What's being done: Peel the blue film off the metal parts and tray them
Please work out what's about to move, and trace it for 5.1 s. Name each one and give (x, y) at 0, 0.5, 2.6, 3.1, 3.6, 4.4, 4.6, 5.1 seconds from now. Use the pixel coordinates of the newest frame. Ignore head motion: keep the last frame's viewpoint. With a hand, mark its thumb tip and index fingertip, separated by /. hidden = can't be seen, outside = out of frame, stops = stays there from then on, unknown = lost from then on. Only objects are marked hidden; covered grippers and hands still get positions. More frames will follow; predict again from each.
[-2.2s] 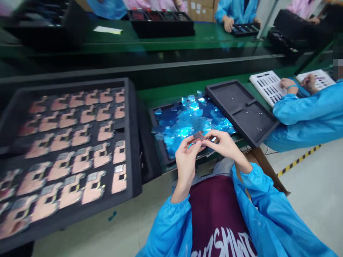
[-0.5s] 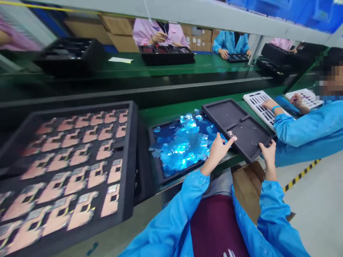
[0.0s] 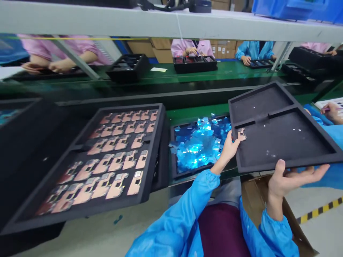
black foam tray with two compartments: (278, 123) (249, 131) (98, 152) stops
flat copper-coloured metal plate: (242, 133) (231, 138) (44, 172) stops
left hand: (241, 138)/(237, 129) (221, 135)/(216, 130) unknown
right hand: (281, 161)/(328, 164) (286, 154)/(288, 150) unknown

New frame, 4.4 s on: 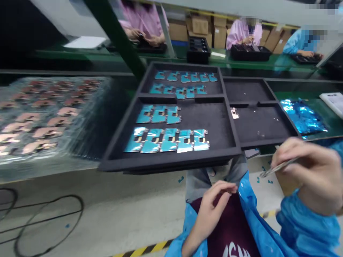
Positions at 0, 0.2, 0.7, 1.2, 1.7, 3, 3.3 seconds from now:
flat metal plate with blue film: (279, 167) (252, 176) (249, 169) (264, 169) (263, 165) (245, 110) (243, 110)
left hand: (229, 193)/(236, 188) (253, 181)/(250, 174) (249, 170)/(245, 173) (264, 170)/(258, 168) (266, 165)/(257, 164) (250, 114)/(246, 113) (248, 114)/(243, 113)
right hand: (271, 154)/(269, 154) (252, 180)/(251, 174) (253, 167)/(248, 170) (265, 171)/(262, 167) (312, 164)/(311, 163) (282, 122)/(277, 121) (292, 121)/(284, 121)

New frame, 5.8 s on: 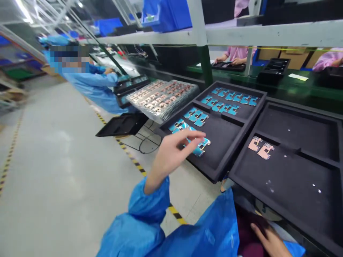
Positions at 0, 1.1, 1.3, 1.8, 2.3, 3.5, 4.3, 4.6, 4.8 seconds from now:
flat metal plate with blue film: (202, 146) (323, 243) outside outside (341, 202) (278, 156) stops
flat metal plate with blue film: (197, 142) (197, 142) (197, 142) (197, 142) (197, 142) (197, 142) (195, 137) (195, 136) (206, 135)
left hand: (202, 144)/(206, 144) (320, 240)/(316, 230) (342, 256)/(335, 237) (340, 227)/(335, 226) (341, 208)/(328, 191) (277, 162)/(281, 163) (203, 138)/(195, 136) (203, 139)/(198, 136) (216, 140)/(208, 139)
right hand: (249, 225)/(247, 218) (310, 243)/(311, 233) (339, 255)/outside outside/(342, 219) (339, 217)/(331, 210) outside/(339, 187) outside unknown

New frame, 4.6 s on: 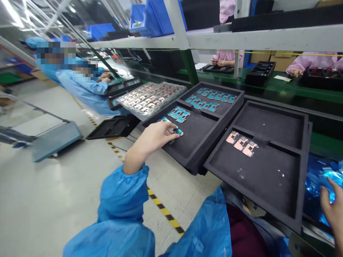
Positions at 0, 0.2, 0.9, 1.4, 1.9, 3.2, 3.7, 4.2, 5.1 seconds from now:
flat metal plate with blue film: (175, 131) (178, 128) (284, 175) (279, 173) (276, 170) (262, 154) stops
flat metal plate with blue film: (170, 131) (170, 131) (170, 131) (170, 131) (170, 131) (170, 131) (172, 127) (252, 159) (284, 173)
left hand: (182, 134)/(177, 132) (186, 132)/(180, 131) (296, 181)/(288, 177) (289, 178)/(287, 174) (288, 173)/(282, 167) (261, 171)/(267, 163) (172, 132)/(168, 132) (250, 164)/(242, 161) (291, 179)/(286, 173)

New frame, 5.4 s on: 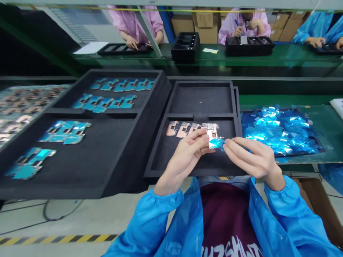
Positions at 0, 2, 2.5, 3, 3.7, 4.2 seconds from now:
flat metal plate with blue film: (214, 136) (215, 128) stops
flat metal plate with blue film: (33, 163) (2, 150) (231, 138) (225, 137) (216, 128) (228, 128)
left hand: (214, 135)/(210, 133) (26, 154)/(8, 160) (233, 140)/(230, 134) (227, 135)/(225, 135) (217, 127)/(214, 124) (232, 127)/(225, 119)

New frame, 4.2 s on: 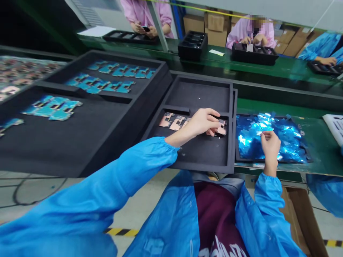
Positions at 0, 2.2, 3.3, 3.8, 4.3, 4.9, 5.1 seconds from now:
flat metal plate with blue film: (66, 109) (188, 148) (207, 135) (166, 137) (165, 140) (168, 137) (165, 140)
left hand: (225, 127)/(220, 118) (193, 152)/(191, 146) (204, 136)/(204, 133) (165, 130)/(163, 121) (169, 140)/(174, 132) (168, 137)/(175, 128) (164, 145)/(170, 139)
right hand: (262, 134)/(262, 134) (238, 138)/(237, 128) (212, 145)/(205, 142) (254, 135)/(254, 134) (267, 132)/(266, 131) (199, 133)/(190, 127) (190, 137)/(179, 134)

